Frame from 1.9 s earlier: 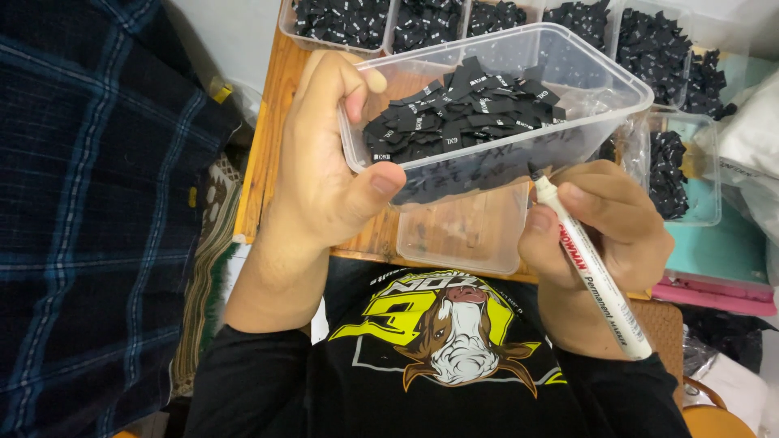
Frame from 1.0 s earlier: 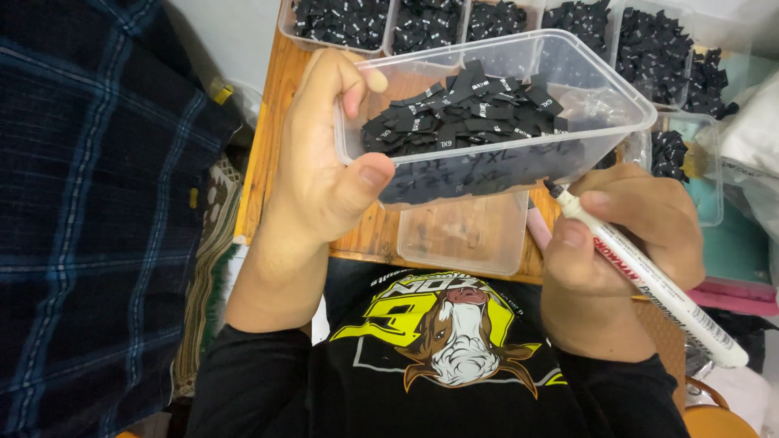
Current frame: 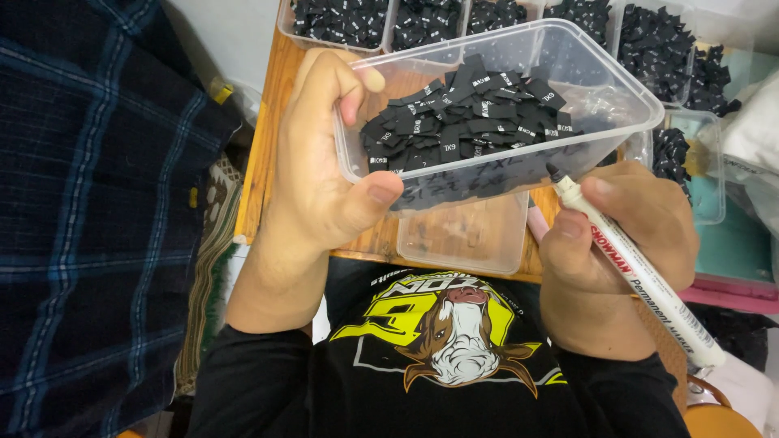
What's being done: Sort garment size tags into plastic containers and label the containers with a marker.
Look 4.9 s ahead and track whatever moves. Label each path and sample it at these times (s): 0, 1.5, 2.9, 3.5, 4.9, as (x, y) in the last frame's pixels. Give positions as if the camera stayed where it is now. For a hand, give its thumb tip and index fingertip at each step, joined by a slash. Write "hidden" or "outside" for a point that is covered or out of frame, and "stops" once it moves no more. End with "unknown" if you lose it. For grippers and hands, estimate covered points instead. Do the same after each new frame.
clear tub of size tags with handwritten label: (492, 119) (480, 103) (474, 124) (474, 131) (479, 130)
white permanent marker: (635, 268) (645, 275) (632, 206) (623, 201) (627, 202)
left hand: (384, 180)/(353, 125) (372, 133)/(351, 103) (379, 170)/(353, 123) (390, 181)/(358, 130) (397, 183)/(359, 129)
right hand: (575, 207)/(589, 185) (608, 234)/(606, 189) (537, 176)/(639, 187) (550, 164)/(622, 175) (542, 173)/(617, 177)

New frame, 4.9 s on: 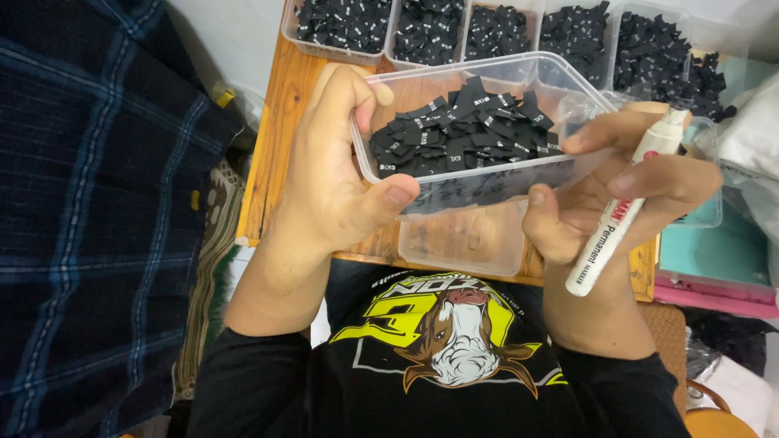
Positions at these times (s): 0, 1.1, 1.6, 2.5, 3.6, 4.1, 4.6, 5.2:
clear tub of size tags with handwritten label: (481, 134) (476, 121) (476, 127) (471, 128) (471, 131) (462, 133) (464, 131) (457, 123)
white permanent marker: (626, 204) (615, 291) (616, 275) (606, 275) (619, 288) (609, 282) (628, 281) (618, 272)
left hand: (402, 184)/(364, 132) (369, 161)/(344, 121) (374, 177)/(349, 131) (367, 185)/(341, 136) (359, 176)/(340, 133) (358, 179)/(336, 134) (357, 178)/(332, 131) (348, 170)/(330, 127)
right hand: (542, 176)/(616, 181) (555, 235)/(579, 227) (548, 213)/(571, 191) (544, 211)/(565, 195) (549, 222)/(574, 207) (542, 216)/(564, 198) (574, 232)/(587, 209) (571, 219)/(582, 200)

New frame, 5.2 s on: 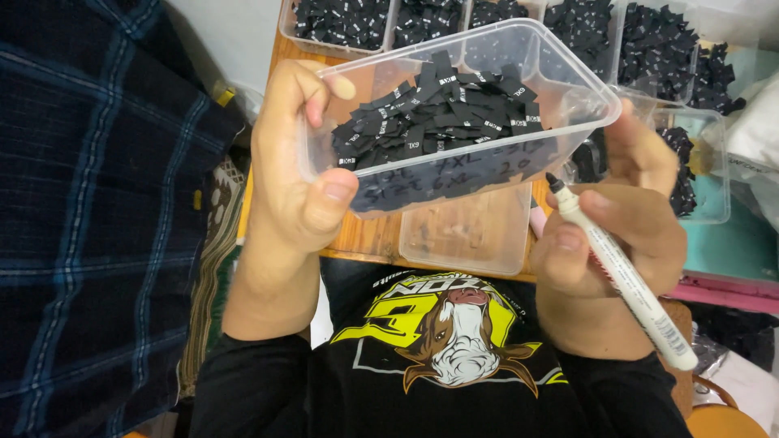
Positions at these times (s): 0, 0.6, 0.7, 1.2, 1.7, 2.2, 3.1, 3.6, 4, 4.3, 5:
clear tub of size tags with handwritten label: (453, 119) (452, 122) (452, 122) (453, 126) (451, 128) (451, 131) (473, 168) (438, 130) (339, 127) (357, 136) (347, 122)
white permanent marker: (621, 271) (608, 269) (607, 270) (606, 272) (603, 271) (607, 282) (633, 182) (582, 146) (603, 160) (629, 209) (472, 245)
left hand: (339, 170)/(324, 125) (339, 173)/(321, 128) (339, 173)/(321, 128) (340, 176)/(325, 129) (339, 190)/(322, 130) (344, 190)/(323, 132) (412, 257)/(389, 151) (403, 210)/(364, 56) (336, 187)/(259, 109) (360, 202)/(293, 119) (391, 141)/(373, 104)
right hand: (572, 217)/(583, 197) (563, 212)/(579, 193) (565, 212)/(579, 193) (561, 211)/(582, 194) (557, 216)/(578, 200) (553, 229)/(567, 206) (572, 170)/(592, 134) (515, 124)/(535, 99) (592, 142)/(581, 106) (617, 187)/(611, 178) (461, 248)/(460, 224)

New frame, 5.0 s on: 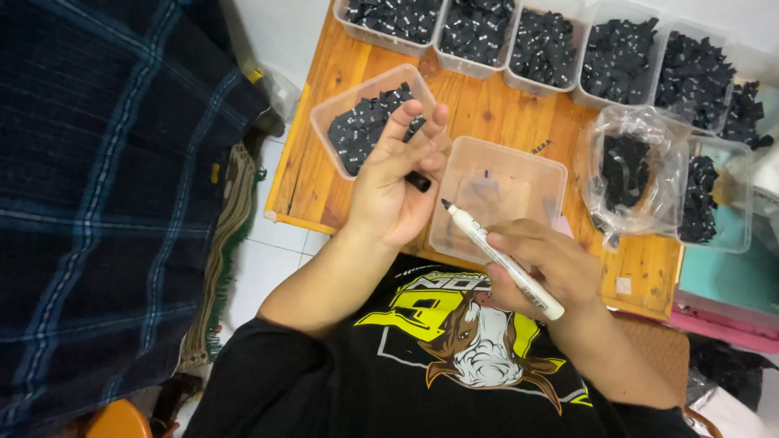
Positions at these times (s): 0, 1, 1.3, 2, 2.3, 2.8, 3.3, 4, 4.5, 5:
clear tub of size tags with handwritten label: (369, 122) (369, 122) (369, 122) (369, 122) (369, 122) (369, 122) (369, 122) (369, 122) (400, 133) (395, 124)
white permanent marker: (502, 259) (496, 254) (489, 254) (499, 280) (679, 296) (692, 295) (671, 272) (670, 279) (693, 300) (524, 223)
black marker cap: (417, 181) (443, 205) (441, 204) (449, 229) (528, 242) (633, 261) (715, 275) (728, 276) (738, 277) (505, 181)
left hand: (431, 148)/(417, 110) (449, 150)/(499, 170) (447, 151)/(499, 177) (461, 189)/(515, 198) (423, 159)/(431, 142) (334, 132)/(311, 104) (403, 200)/(366, 105) (405, 197)/(373, 104) (403, 192)/(377, 111) (401, 180)/(362, 107)
right hand: (489, 261)/(492, 237) (476, 254)/(481, 233) (473, 254)/(477, 234) (477, 281)/(479, 255) (658, 298)/(641, 301) (639, 286)/(681, 275) (630, 277)/(675, 264) (651, 277)/(698, 272) (681, 298)/(690, 294) (518, 236)/(520, 228)

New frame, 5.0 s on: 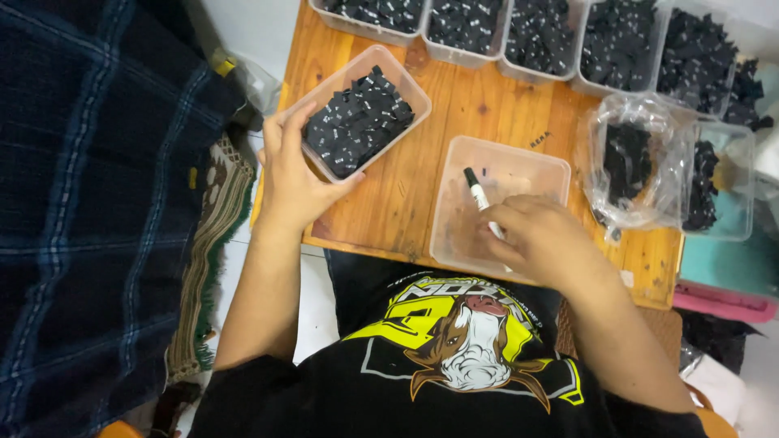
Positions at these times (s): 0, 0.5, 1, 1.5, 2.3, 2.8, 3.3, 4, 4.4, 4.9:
square clear plastic container: (499, 204) (499, 204) (499, 204) (499, 204) (473, 204) (469, 205) (467, 210) (456, 218) stops
clear tub of black size tags: (713, 181) (713, 181) (737, 175) (737, 172) (729, 172) (596, 67) (496, 105) (486, 111) stops
small clear tub of black size tags: (750, 94) (750, 94) (750, 94) (750, 94) (750, 94) (750, 94) (750, 94) (725, 78) (731, 81) (734, 80)
left hand: (362, 180)/(312, 104) (366, 175)/(319, 99) (368, 181)/(319, 98) (388, 161)/(349, 111) (413, 206)/(424, 150) (410, 209)/(418, 154) (412, 214)/(414, 156) (390, 184)/(381, 136) (408, 200)/(407, 152) (412, 212)/(415, 166)
right hand: (486, 233)/(488, 224) (600, 181)/(604, 165) (698, 253)/(720, 205) (684, 222)/(726, 183) (682, 219)/(699, 222) (626, 146)/(645, 143) (542, 143)/(544, 119) (701, 120)/(711, 108) (724, 115)/(721, 111) (732, 114)/(729, 109)

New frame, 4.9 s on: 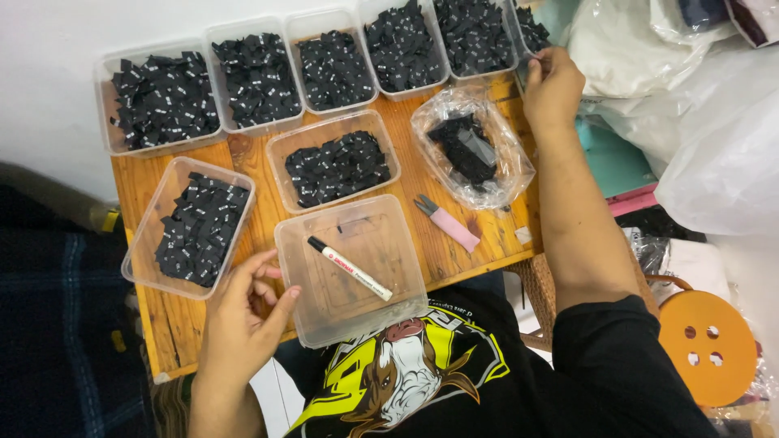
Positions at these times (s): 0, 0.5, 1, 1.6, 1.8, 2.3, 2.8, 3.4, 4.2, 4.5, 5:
small clear tub of black size tags: (528, 32) (527, 53) (545, 96) (554, 161) (549, 166) (537, 165) (526, 168) stops
deep clear tub of black size tags: (473, 35) (473, 35) (473, 35) (473, 35) (473, 35) (473, 35) (482, 38) (525, 35) (515, 26) (522, 26) (520, 31)
left hand: (293, 294)/(277, 251) (297, 291)/(276, 249) (244, 281)/(224, 250) (236, 277)/(211, 247) (239, 274)/(216, 243) (233, 274)/(210, 245) (188, 275)/(160, 249) (169, 276)/(147, 259) (110, 275)/(96, 268) (119, 272)/(103, 265) (122, 274)/(97, 267)
right hand: (540, 61)/(536, 58) (542, 75)/(541, 74) (551, 137)/(550, 135) (548, 220)/(550, 211) (540, 224)/(542, 214) (551, 208)/(558, 177) (510, 63)/(527, 41) (568, 61)/(567, 43) (507, 63)/(506, 55) (509, 66)/(518, 48) (436, 55)/(436, 23)

